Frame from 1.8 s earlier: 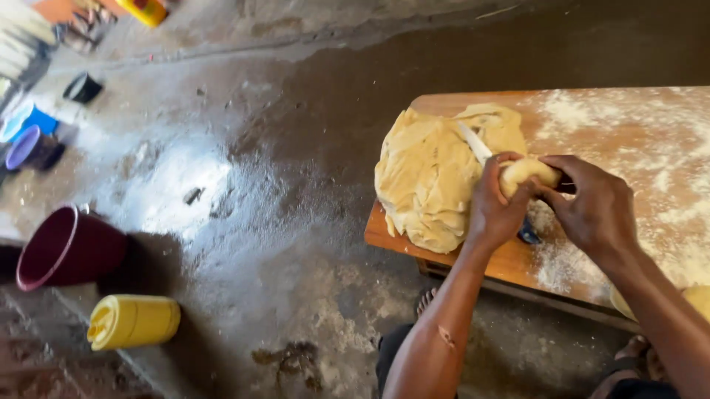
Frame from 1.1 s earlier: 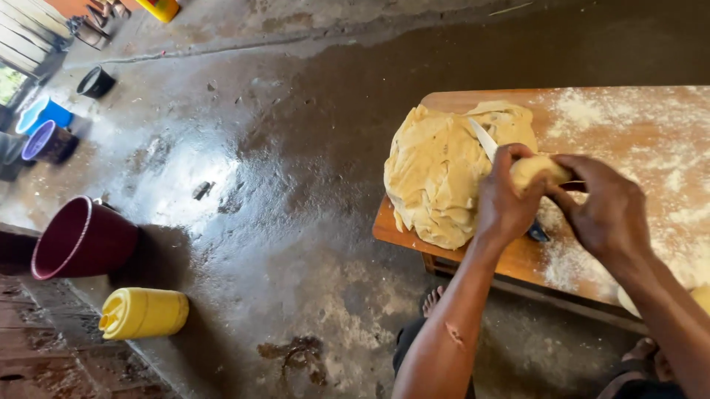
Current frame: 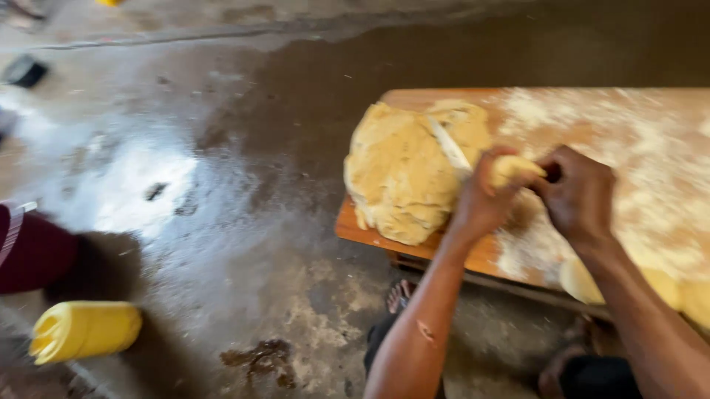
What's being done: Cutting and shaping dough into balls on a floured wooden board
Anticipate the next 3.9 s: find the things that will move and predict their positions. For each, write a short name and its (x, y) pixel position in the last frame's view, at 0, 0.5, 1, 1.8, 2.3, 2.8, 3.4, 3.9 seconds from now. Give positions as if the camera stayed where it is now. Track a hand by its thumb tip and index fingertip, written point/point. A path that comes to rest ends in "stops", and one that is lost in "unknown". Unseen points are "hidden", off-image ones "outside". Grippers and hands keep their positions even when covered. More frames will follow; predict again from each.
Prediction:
small dough ball: (515, 171) (499, 173) (478, 172) (395, 159) (445, 167) (500, 167) (543, 161) (515, 169)
left hand: (529, 175)/(513, 155) (517, 183)/(506, 153) (487, 178)/(492, 154) (403, 161)/(400, 139) (445, 174)/(458, 152) (497, 167)/(495, 144) (533, 165)/(531, 139) (486, 150)/(506, 142)
right hand: (522, 177)/(537, 172) (518, 188)/(518, 171) (490, 179)/(501, 170) (465, 189)/(450, 178) (468, 181)/(475, 162) (510, 182)/(520, 165) (541, 171)/(547, 157) (497, 187)/(528, 147)

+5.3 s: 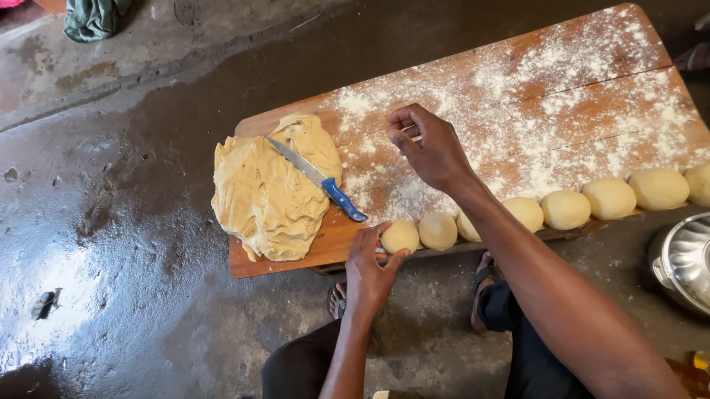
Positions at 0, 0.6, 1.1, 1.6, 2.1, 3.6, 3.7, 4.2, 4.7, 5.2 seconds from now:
blue-handled knife: (318, 178) (319, 178) (307, 196) (319, 272) (299, 230) (312, 169) stops
small dough ball: hidden hidden hidden hidden hidden (275, 202) (254, 219) (297, 191) (328, 176) (349, 166)
left hand: (407, 254)/(388, 223) (339, 242)/(292, 233) (290, 216)/(276, 204) (258, 254)/(223, 233) (275, 235)/(253, 227) (278, 205)/(271, 182) (257, 219)/(247, 189) (308, 193)/(289, 177) (324, 180)/(313, 148) (348, 164)/(334, 142)
right hand: (391, 133)/(390, 121) (339, 207)/(342, 192) (312, 217)/(327, 218) (324, 295)/(342, 287) (305, 252)/(321, 246) (286, 214)/(275, 191) (270, 227)/(260, 212) (305, 191)/(306, 171) (333, 187)/(335, 163) (351, 179)/(359, 150)

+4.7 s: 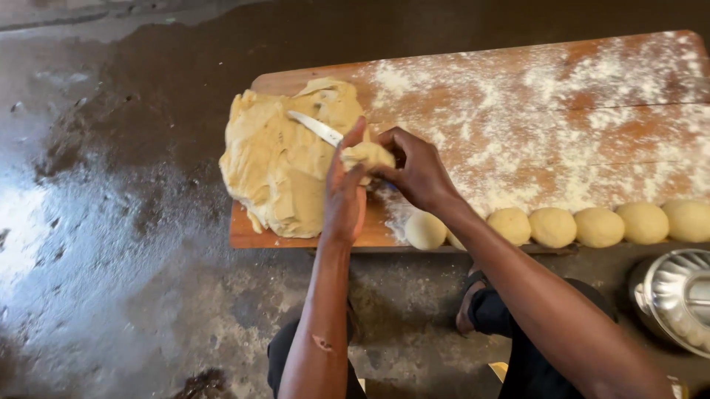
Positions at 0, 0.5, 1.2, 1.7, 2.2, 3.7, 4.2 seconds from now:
small dough ball: (367, 157) (394, 151) (402, 145) (397, 143) (397, 143) (398, 144) (341, 149)
left hand: (366, 161)/(358, 123) (393, 148)/(381, 121) (402, 152)/(397, 117) (402, 151)/(394, 122) (401, 147)/(400, 121) (407, 150)/(403, 122) (353, 143)/(341, 124)
right hand: (370, 170)/(375, 144) (396, 165)/(406, 135) (402, 162)/(410, 135) (398, 158)/(411, 139) (401, 159)/(409, 137) (403, 153)/(415, 137) (359, 161)/(363, 156)

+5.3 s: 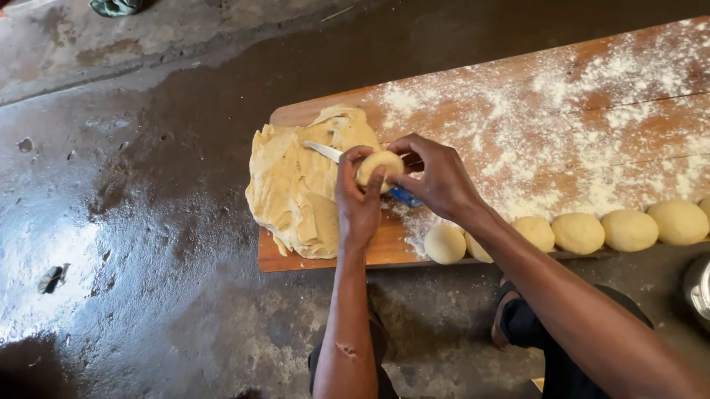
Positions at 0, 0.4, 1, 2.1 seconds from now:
small dough ball: (380, 170) (403, 163) (379, 167) (407, 252)
left hand: (387, 169)/(372, 150) (409, 166)/(399, 139) (343, 157)/(362, 140) (405, 257)/(397, 234)
right hand: (388, 180)/(390, 152) (406, 175)/(416, 151) (384, 199)/(391, 171) (426, 184)/(425, 162)

